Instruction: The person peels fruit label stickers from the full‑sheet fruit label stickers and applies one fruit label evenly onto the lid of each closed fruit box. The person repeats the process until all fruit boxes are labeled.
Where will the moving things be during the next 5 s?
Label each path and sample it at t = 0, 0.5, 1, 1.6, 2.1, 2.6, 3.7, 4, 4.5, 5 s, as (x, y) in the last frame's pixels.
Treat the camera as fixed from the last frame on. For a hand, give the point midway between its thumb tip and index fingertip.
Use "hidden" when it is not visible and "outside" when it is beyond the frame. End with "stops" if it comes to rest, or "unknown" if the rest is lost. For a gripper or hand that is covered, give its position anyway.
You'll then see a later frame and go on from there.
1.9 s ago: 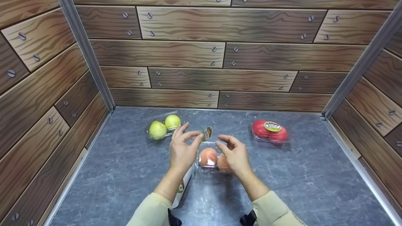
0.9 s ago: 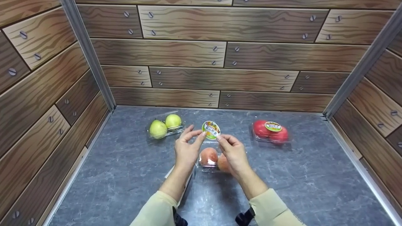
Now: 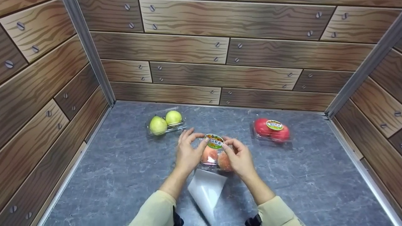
oval fruit label sticker: (214, 141) (214, 144) (216, 146) (218, 148) stops
left hand: (212, 140) (211, 144) (212, 148) (214, 150) stops
right hand: (228, 147) (229, 148) (230, 149) (233, 151) (233, 152) stops

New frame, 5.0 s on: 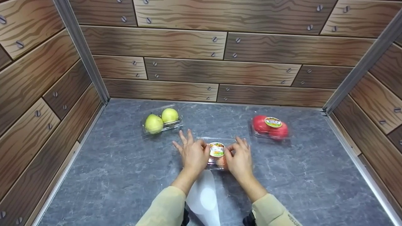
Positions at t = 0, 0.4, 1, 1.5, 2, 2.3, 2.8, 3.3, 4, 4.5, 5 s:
left hand: (213, 150) (213, 149) (214, 150) (214, 149) (212, 145) (213, 140) stops
right hand: (232, 153) (232, 153) (232, 153) (233, 153) (233, 151) (232, 142) stops

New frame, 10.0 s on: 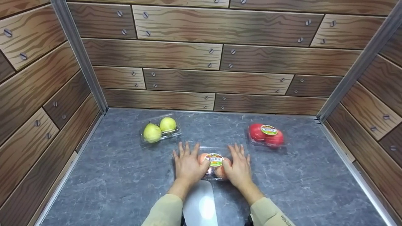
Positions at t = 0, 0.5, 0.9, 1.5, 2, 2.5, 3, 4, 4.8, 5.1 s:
oval fruit label sticker: (214, 159) (215, 160) (214, 160) (214, 159) (215, 156) (216, 149) (217, 143) (217, 132) (218, 128) (218, 128)
clear box of peaches: (215, 164) (214, 164) (214, 164) (214, 163) (215, 160) (215, 154) (217, 148) (217, 137) (218, 133) (217, 132)
left hand: (209, 152) (212, 154) (211, 162) (210, 164) (211, 161) (212, 155) (213, 150) (214, 140) (215, 136) (215, 135)
right hand: (232, 154) (230, 156) (230, 163) (230, 165) (231, 161) (234, 156) (236, 151) (235, 140) (235, 137) (235, 136)

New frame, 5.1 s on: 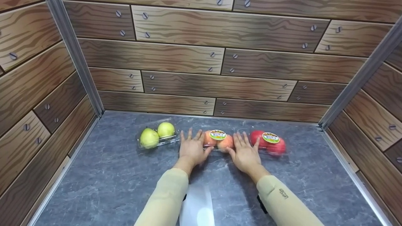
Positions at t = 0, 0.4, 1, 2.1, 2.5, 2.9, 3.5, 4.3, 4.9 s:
left hand: (214, 142) (214, 141) (214, 141) (202, 137) (174, 136) (155, 137) (153, 139) (156, 143) (157, 148)

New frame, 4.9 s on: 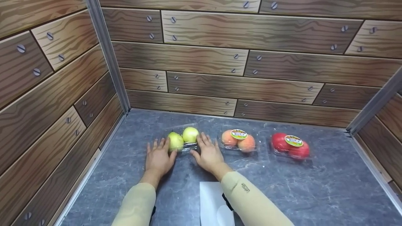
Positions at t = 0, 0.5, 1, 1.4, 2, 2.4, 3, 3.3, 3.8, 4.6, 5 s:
clear box of green pears: (183, 139) (185, 144) (187, 149) (189, 153) (194, 159) (197, 162) (200, 165) (202, 167) (205, 168) (215, 170) (220, 170)
left hand: (180, 145) (181, 150) (183, 156) (184, 159) (188, 165) (191, 167) (194, 170) (196, 171) (199, 173) (208, 175) (213, 175)
right hand: (200, 145) (203, 150) (206, 155) (208, 159) (214, 166) (216, 169) (219, 174) (221, 176) (224, 178) (234, 180) (238, 180)

